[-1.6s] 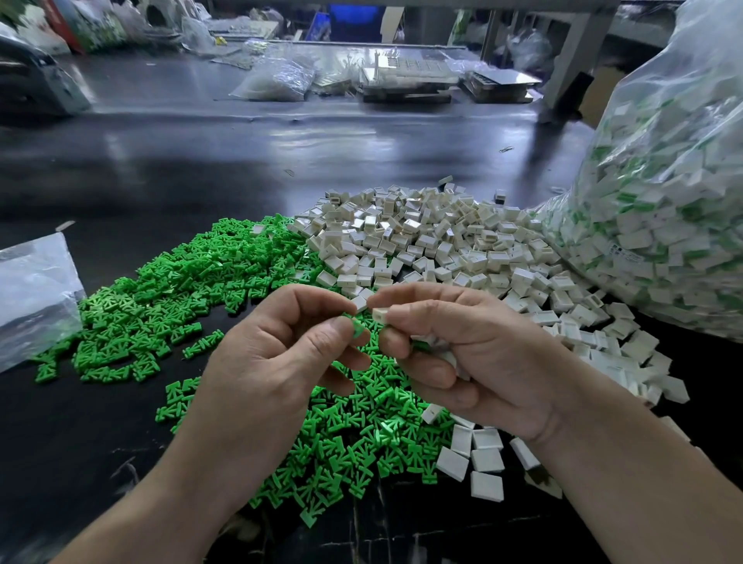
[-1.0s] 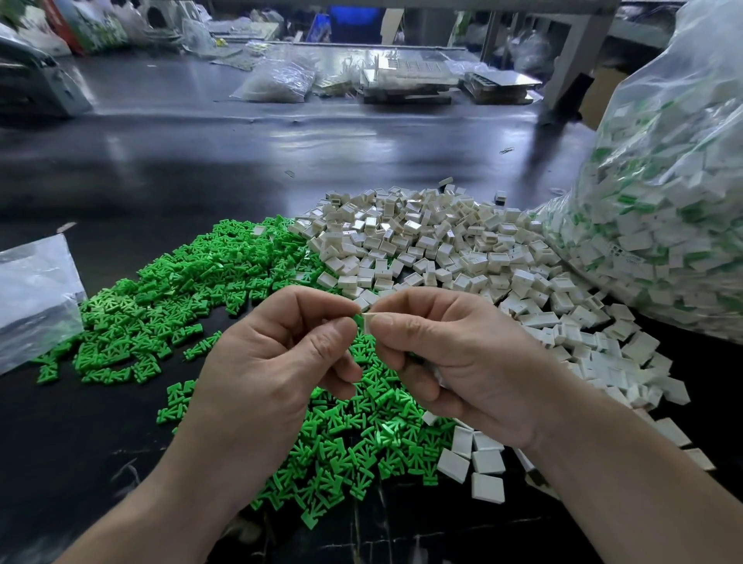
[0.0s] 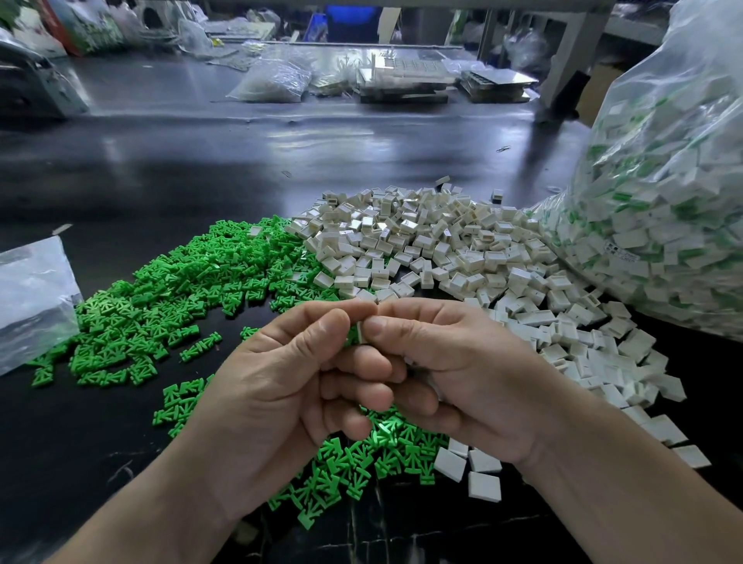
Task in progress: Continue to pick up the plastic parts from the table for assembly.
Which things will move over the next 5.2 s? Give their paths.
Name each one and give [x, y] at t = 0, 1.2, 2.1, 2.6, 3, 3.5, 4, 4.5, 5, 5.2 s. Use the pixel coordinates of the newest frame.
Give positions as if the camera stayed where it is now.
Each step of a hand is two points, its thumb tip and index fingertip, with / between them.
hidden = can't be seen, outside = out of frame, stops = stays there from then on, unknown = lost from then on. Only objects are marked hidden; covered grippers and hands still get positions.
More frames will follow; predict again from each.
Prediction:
handful of assembled white and green parts: hidden hidden hidden [414, 370] [473, 308] [453, 333] [445, 338] [439, 344] [432, 349] [430, 346]
white plastic housing: hidden hidden hidden hidden hidden hidden [349, 345] [371, 334] [396, 320] [399, 313]
left hand: [354, 328]/[379, 310] [354, 333]/[366, 317] [339, 315]/[362, 304] [358, 342]/[353, 323] [414, 415]/[398, 353] [426, 447]/[432, 412] [365, 355]/[378, 332] [374, 351]/[399, 299] [361, 359]/[358, 308] [349, 344]/[358, 324]
right hand: [370, 328]/[356, 352] [354, 326]/[350, 353] [342, 311]/[348, 354] [367, 328]/[371, 346] [445, 253]/[442, 265] [400, 299]/[412, 316] [380, 335]/[379, 326] [352, 330]/[361, 341] [397, 317]/[369, 314] [401, 319]/[363, 310]

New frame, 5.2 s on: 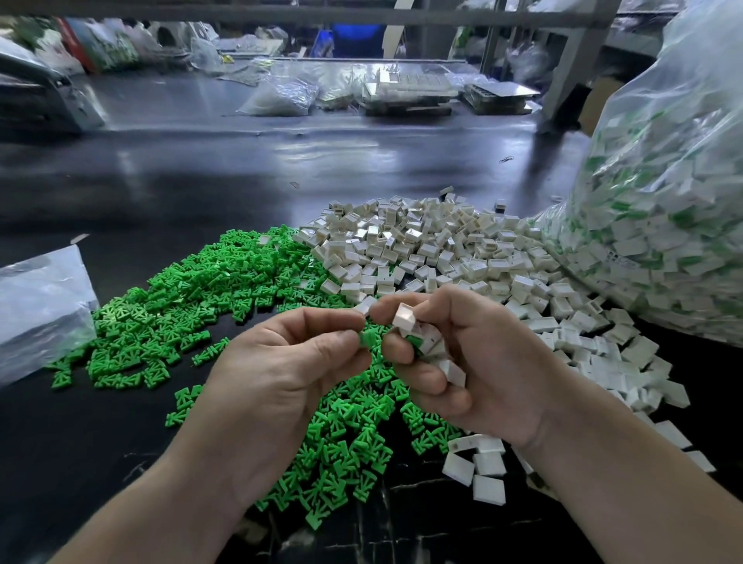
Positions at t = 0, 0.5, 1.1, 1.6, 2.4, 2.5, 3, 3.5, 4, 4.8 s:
handful of assembled white and green parts: [434, 349] [429, 359] [435, 353] [430, 391] [420, 372] [419, 374] [423, 378] hidden hidden [416, 372]
green plastic clip: [367, 338] [355, 325] [358, 330] [361, 334] [355, 318] [359, 322] [363, 327] [364, 341] [365, 337] [368, 332]
white plastic housing: [404, 317] [389, 328] [394, 327] [372, 337] [369, 326] [370, 326] hidden hidden hidden [379, 343]
left hand: [356, 347]/[364, 328] [347, 326]/[351, 309] [363, 322]/[356, 313] [351, 325]/[358, 319] [345, 320]/[348, 304] [351, 326]/[357, 312] [360, 324]/[367, 321] [351, 318]/[382, 321] [365, 332]/[383, 318] [371, 343]/[371, 336]
right hand: [406, 323]/[370, 314] [393, 330]/[381, 329] [380, 328]/[388, 323] [361, 342]/[358, 354] [368, 325]/[372, 345] [367, 324]/[368, 341] [371, 321]/[366, 346] [371, 336]/[364, 372] [369, 328]/[342, 348] [369, 334]/[372, 354]

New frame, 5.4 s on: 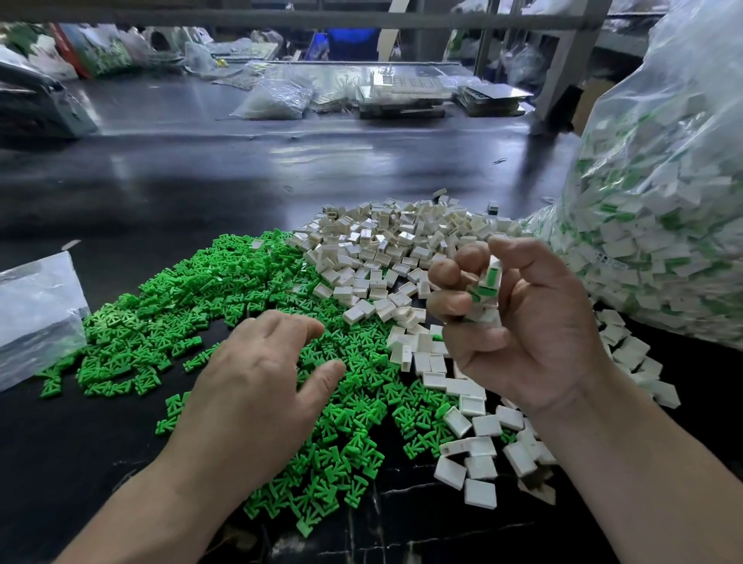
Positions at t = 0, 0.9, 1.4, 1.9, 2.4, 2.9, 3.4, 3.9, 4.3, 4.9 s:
handful of assembled white and green parts: [485, 295] [473, 342] [460, 354] [447, 367] [437, 379] [430, 379] [424, 405] [428, 405] [428, 408] [419, 414]
green plastic clip: hidden hidden hidden [332, 330] [343, 341] [345, 335] [344, 338] [343, 341] [344, 343] hidden
white plastic housing: hidden hidden [406, 346] [391, 328] [377, 329] [363, 330] [353, 343] [356, 342] [354, 343] [350, 348]
left hand: [346, 363]/[329, 323] [344, 379]/[350, 350] [342, 355]/[348, 330] [330, 344]/[346, 328] [346, 337]/[344, 330] [334, 330]/[342, 333] [334, 333]/[339, 335] [343, 322]/[379, 318] [342, 341]/[373, 324] [352, 339]/[370, 323]
right hand: [479, 252]/[468, 263] [414, 298]/[407, 294] [398, 340]/[398, 325] [383, 335]/[368, 323] [371, 341]/[375, 334] [361, 332]/[357, 342] [356, 332]/[360, 364] [358, 338]/[345, 355] [358, 337]/[343, 357] [351, 333]/[330, 348]

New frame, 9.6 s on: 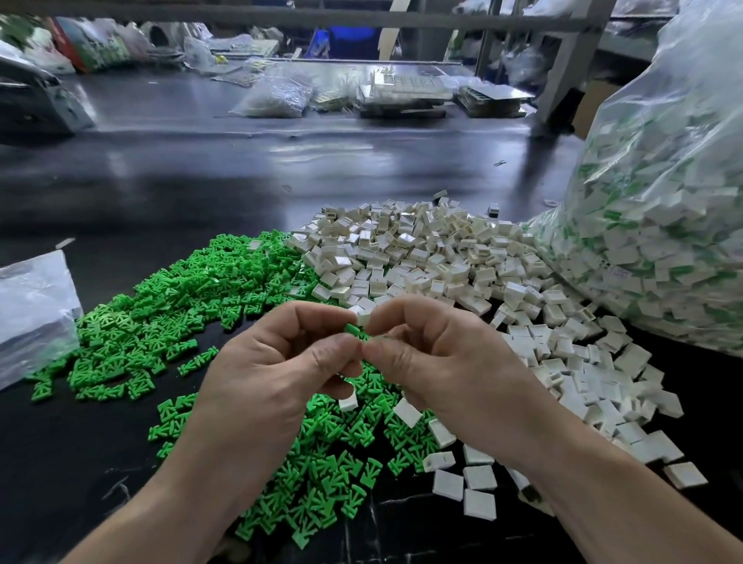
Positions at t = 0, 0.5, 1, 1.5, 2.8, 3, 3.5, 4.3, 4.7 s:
green plastic clip: [354, 333] [355, 339] [356, 347] [358, 364] [359, 342] [360, 338] [409, 315] hidden hidden
white plastic housing: hidden [365, 346] [364, 346] hidden [360, 338] [368, 348] [419, 326] [423, 383] [424, 378]
left hand: [349, 349]/[355, 323] [352, 357]/[359, 333] [344, 349]/[360, 333] [370, 343]/[383, 350] [359, 321]/[381, 322] [363, 357]/[361, 341] [353, 385]/[338, 352] [357, 360]/[341, 316] [324, 371]/[319, 363]
right hand: [364, 344]/[361, 338] [356, 362]/[348, 356] [366, 350]/[354, 362] [356, 363]/[355, 390] [355, 333]/[377, 382] [359, 337]/[375, 375] [413, 322]/[401, 314] [371, 351]/[367, 361] [371, 349]/[366, 344]

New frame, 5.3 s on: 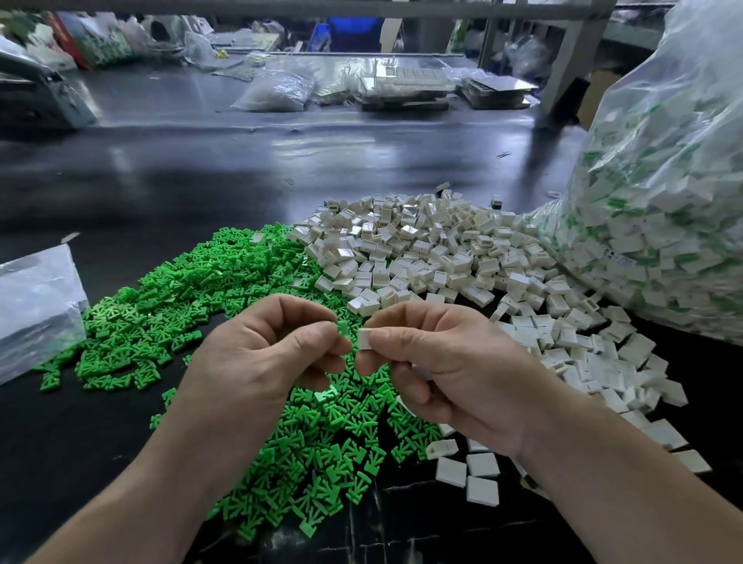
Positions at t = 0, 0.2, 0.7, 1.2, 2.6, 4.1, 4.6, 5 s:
white plastic housing: hidden hidden hidden hidden hidden [408, 322] [384, 319] [378, 326]
left hand: [330, 334]/[338, 323] [333, 327]/[338, 328] [341, 310]/[361, 318] [354, 313]/[378, 321] [398, 411]/[363, 338] [378, 362]/[371, 378] [339, 332]/[356, 318] [347, 333]/[358, 325]
right hand: [368, 337]/[365, 339] [367, 332]/[359, 336] [367, 328]/[358, 355] [368, 334]/[362, 354] [416, 323]/[413, 314] [394, 301]/[398, 323] [391, 320]/[380, 325] [382, 324]/[377, 327]

